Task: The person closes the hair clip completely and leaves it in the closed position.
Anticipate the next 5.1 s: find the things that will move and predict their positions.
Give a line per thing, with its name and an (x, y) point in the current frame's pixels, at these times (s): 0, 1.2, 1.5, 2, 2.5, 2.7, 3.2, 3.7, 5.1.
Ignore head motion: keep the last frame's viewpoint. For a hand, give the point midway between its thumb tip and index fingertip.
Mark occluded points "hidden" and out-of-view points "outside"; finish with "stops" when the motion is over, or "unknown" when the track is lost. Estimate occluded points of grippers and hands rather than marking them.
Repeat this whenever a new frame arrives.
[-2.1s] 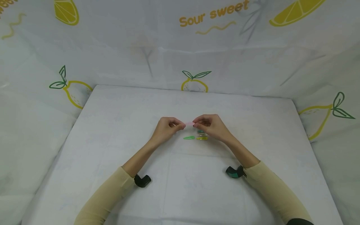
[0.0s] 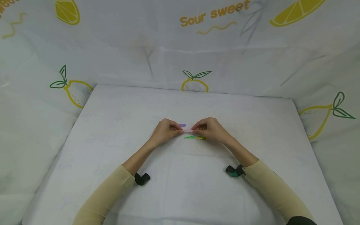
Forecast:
left hand: (187, 132) (187, 133) (187, 134) (187, 134) (187, 133) (187, 133) (185, 131) (182, 125) (181, 127)
right hand: (198, 132) (198, 134) (198, 134) (198, 133) (197, 131) (196, 130) (193, 126) (191, 125) (189, 126)

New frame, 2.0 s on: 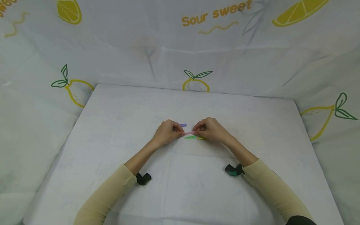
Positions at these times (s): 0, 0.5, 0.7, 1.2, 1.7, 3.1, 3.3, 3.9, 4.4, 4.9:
left hand: (188, 134) (188, 133) (188, 133) (186, 131) (183, 125) (182, 127) (182, 128) (183, 130) (184, 129) (186, 125)
right hand: (199, 134) (198, 131) (197, 130) (194, 126) (192, 125) (189, 126) (189, 127) (189, 127) (191, 124) (193, 123)

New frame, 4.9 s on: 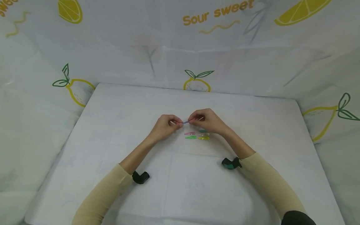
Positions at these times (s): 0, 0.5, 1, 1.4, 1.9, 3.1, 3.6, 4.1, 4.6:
purple snap hair clip: (186, 122) (187, 120) (189, 122) (189, 121) (191, 121) (190, 125) (189, 127) stops
right hand: (194, 122) (196, 121) (197, 122) (197, 122) (199, 121) (199, 126) (197, 128) stops

